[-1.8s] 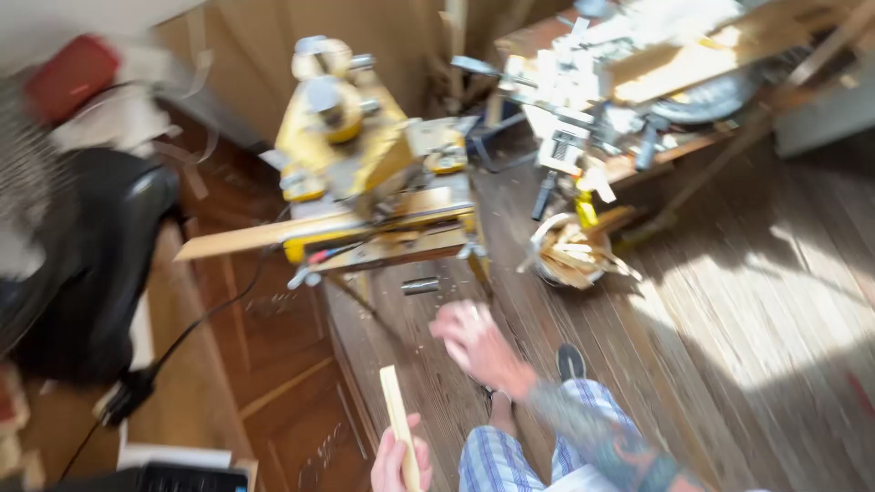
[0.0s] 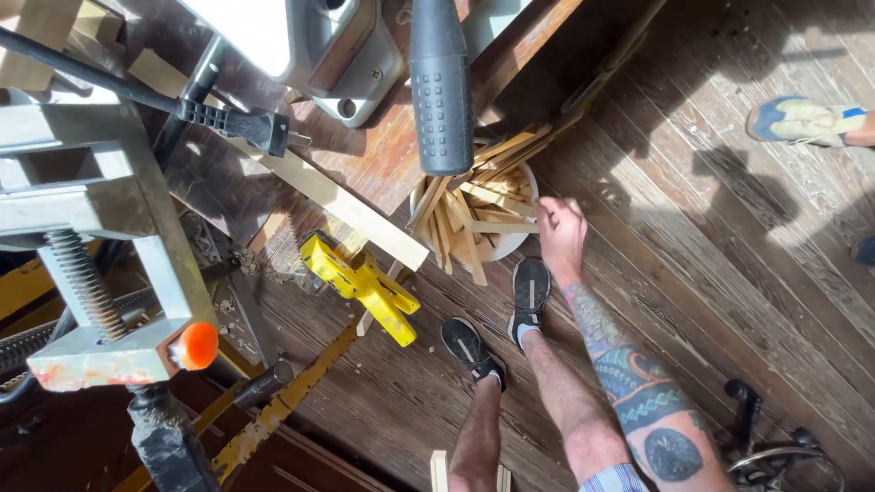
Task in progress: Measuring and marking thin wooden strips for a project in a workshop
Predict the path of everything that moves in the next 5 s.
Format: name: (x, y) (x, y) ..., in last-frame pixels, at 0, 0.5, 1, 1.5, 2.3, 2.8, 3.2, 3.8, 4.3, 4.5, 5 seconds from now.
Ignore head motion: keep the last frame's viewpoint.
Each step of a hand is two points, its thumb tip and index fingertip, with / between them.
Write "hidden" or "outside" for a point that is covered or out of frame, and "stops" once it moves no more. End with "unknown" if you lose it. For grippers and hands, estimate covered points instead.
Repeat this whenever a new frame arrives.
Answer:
short pale wooden moulding strip: hidden hidden (458, 448) outside outside outside (454, 473) (434, 491) outside outside hidden
wide wooden moulding offcut: (503, 202) (497, 197) (517, 197) outside outside (528, 229) (510, 215) (510, 215) hidden hidden hidden
right hand: (538, 212)/(530, 205) (508, 200)/(499, 194) (536, 208)/(532, 193) outside outside (554, 246)/(558, 228) (533, 233)/(559, 200) (458, 251)/(452, 246) outside outside outside

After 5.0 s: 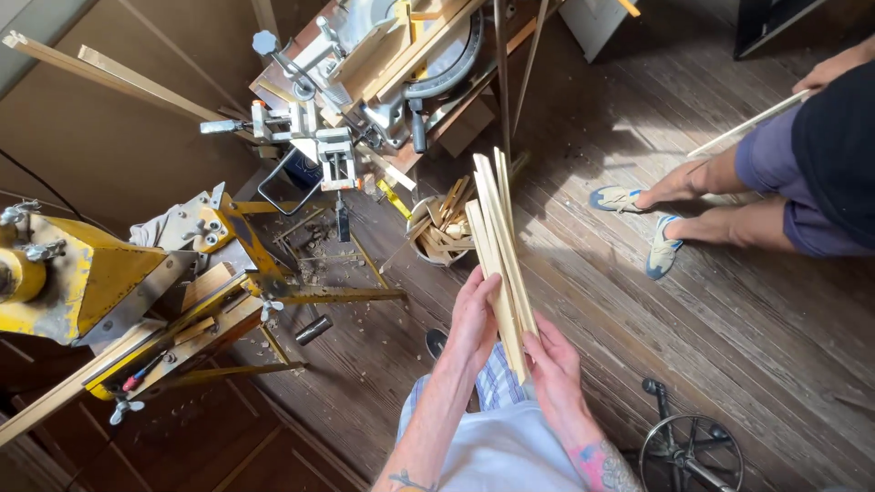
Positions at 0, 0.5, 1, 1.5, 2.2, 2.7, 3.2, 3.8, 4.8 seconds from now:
short pale wooden moulding strip: (494, 290) (507, 295) (512, 292) (517, 285) (527, 285) (517, 284) (521, 255) (503, 282) (495, 283)
long pale wooden moulding strip: (505, 267) (521, 256) (526, 257) (531, 260) (530, 258) (523, 260) (530, 245) (513, 241) (511, 249)
pale grooved wooden strip: (518, 253) (530, 257) (533, 254) (543, 250) (541, 249) (530, 256) (538, 241) (521, 234) (520, 242)
left hand: (500, 278)/(505, 264) (523, 287)/(516, 264) (531, 285)/(519, 261) (522, 276)/(523, 258) (540, 278)/(538, 258) (528, 270)/(529, 254) (526, 265)/(533, 238) (518, 272)/(520, 242) (513, 273)/(514, 246)
right hand: (525, 340)/(530, 314) (540, 348)/(539, 319) (541, 340)/(547, 303) (540, 336)/(551, 301) (540, 337)/(548, 300) (535, 333)/(538, 298) (528, 335)/(541, 294) (536, 320)/(538, 295) (536, 323)/(535, 294)

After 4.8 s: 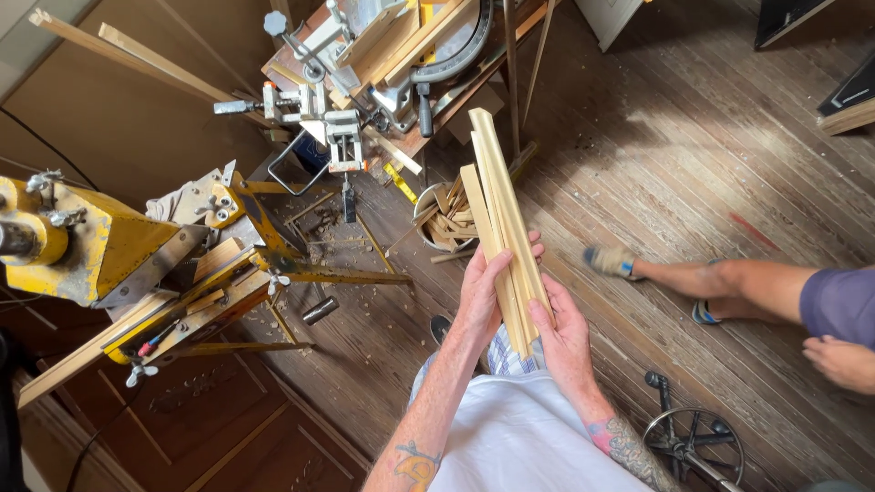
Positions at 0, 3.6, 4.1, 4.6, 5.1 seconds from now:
short pale wooden moulding strip: (494, 262) (407, 298) (355, 253) (317, 206) (368, 160)
long pale wooden moulding strip: (510, 230) (407, 283) (363, 245) (320, 198) (376, 149)
pale grooved wooden strip: (520, 223) (415, 276) (371, 236) (327, 182) (383, 138)
left hand: (511, 253)/(513, 227) (428, 301)/(443, 301) (354, 246)/(362, 230) (322, 197)/(327, 190) (369, 143)/(374, 138)
right hand: (533, 302)/(533, 275) (444, 271)/(439, 283) (388, 284)/(396, 266) (363, 223)/(373, 211) (403, 181)/(412, 170)

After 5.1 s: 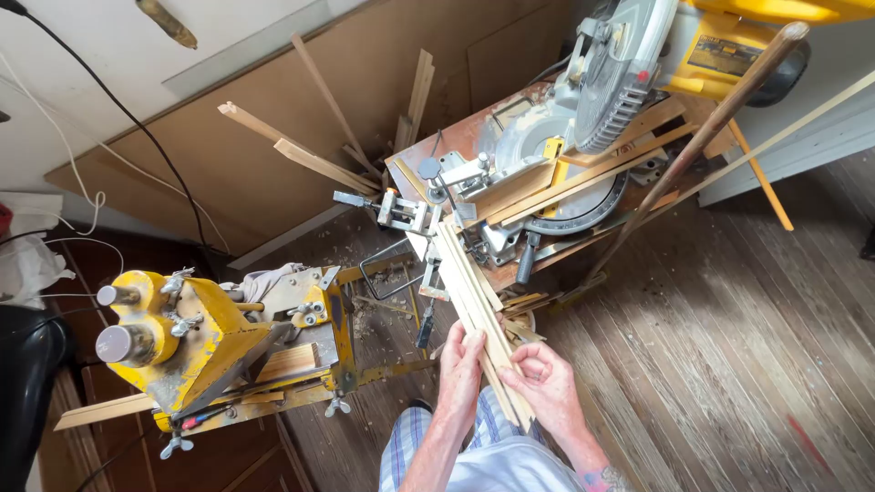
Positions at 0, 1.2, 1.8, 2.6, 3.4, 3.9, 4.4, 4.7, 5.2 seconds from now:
short pale wooden moulding strip: (473, 342) (474, 331) (436, 328) (277, 432) outside outside outside outside outside
long pale wooden moulding strip: (483, 328) (483, 322) (444, 317) (391, 380) outside outside outside outside (228, 476)
pale grooved wooden strip: (492, 314) (560, 157) (560, 166) stops
left hand: (481, 330)/(484, 314) (475, 314)/(478, 305) (443, 316)/(441, 303) (278, 429)/(299, 386) outside/(230, 482) outside outside outside outside/(242, 460)
right hand: (499, 371)/(512, 361) (575, 200)/(574, 180) (483, 312)/(483, 302) (361, 417)/(366, 392) outside outside/(241, 485) outside/(275, 488) outside/(286, 465) outside

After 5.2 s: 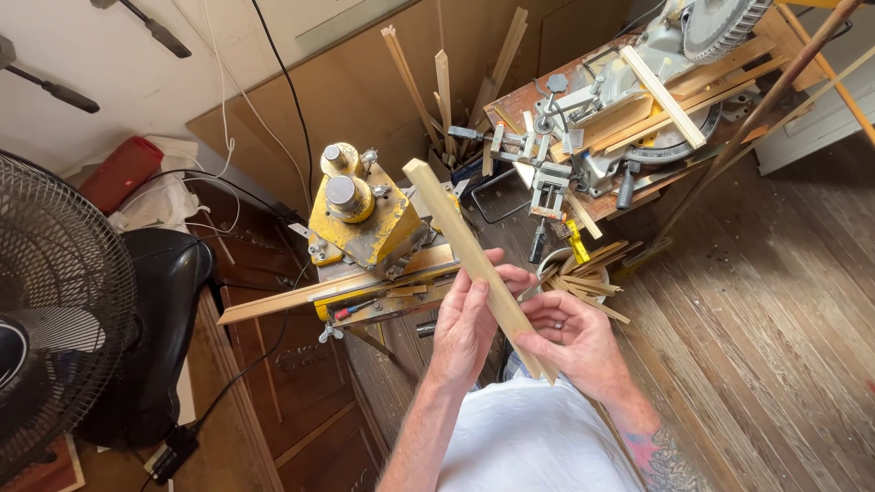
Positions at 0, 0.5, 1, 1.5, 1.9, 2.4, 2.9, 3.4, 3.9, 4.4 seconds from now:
short pale wooden moulding strip: (479, 284) (472, 291) (474, 308) (501, 311) (524, 317) (516, 319) (527, 327) (545, 301) (540, 288) (535, 310)
long pale wooden moulding strip: (481, 267) (522, 257) (529, 244) (587, 320) (545, 310) (518, 305) (509, 310) (505, 294) (482, 326) (534, 356)
left hand: (482, 279)/(499, 247) (464, 292)/(491, 270) (462, 288)/(475, 280) (501, 292)/(518, 284) (527, 301)/(540, 274) (543, 314)/(544, 273) (520, 329)/(543, 340) (505, 306)/(509, 301) (505, 335)/(515, 317) (544, 374)/(553, 363)
right hand: (514, 339)/(522, 304) (547, 328)/(558, 307) (560, 325)/(565, 288) (606, 267)/(606, 268) (546, 270)/(541, 277) (542, 255)/(528, 249) (527, 272)/(523, 250) (555, 249)/(548, 222) (507, 265)/(507, 250) (486, 277)/(478, 261)

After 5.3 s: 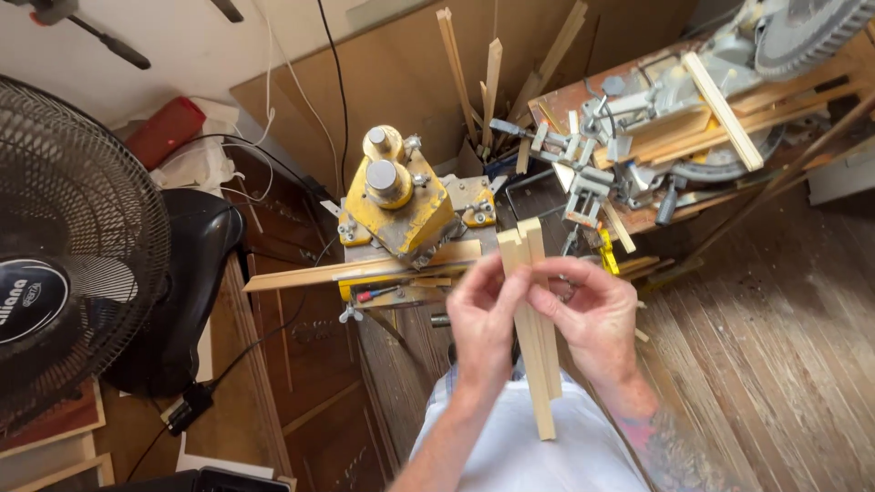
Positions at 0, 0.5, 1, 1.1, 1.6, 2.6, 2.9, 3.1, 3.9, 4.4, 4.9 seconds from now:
short pale wooden moulding strip: (544, 312) (539, 319) (540, 322) (541, 322) (545, 328) (559, 336) (560, 336) (558, 336) (562, 330) (571, 293) (581, 311)
long pale wooden moulding strip: (528, 335) (523, 335) (522, 337) (523, 339) (525, 338) (533, 341) (534, 341) (534, 341) (536, 333) (545, 294) (554, 306)
left hand: (525, 274)/(514, 249) (516, 271)/(523, 267) (518, 271)/(516, 252) (522, 273)/(518, 253) (530, 286)/(529, 272) (543, 300)/(540, 288) (544, 300)/(542, 291) (545, 299)/(545, 291) (545, 295)/(555, 287) (560, 291)/(561, 276) (574, 302)/(579, 286)
right hand: (525, 291)/(536, 265) (527, 292)/(546, 271) (529, 295)/(550, 274) (531, 297)/(552, 274) (537, 313)/(564, 293) (552, 326)/(583, 307) (552, 324)/(582, 306) (553, 323)/(582, 304) (554, 318)/(579, 296) (570, 311)/(590, 291) (583, 303)/(586, 275)

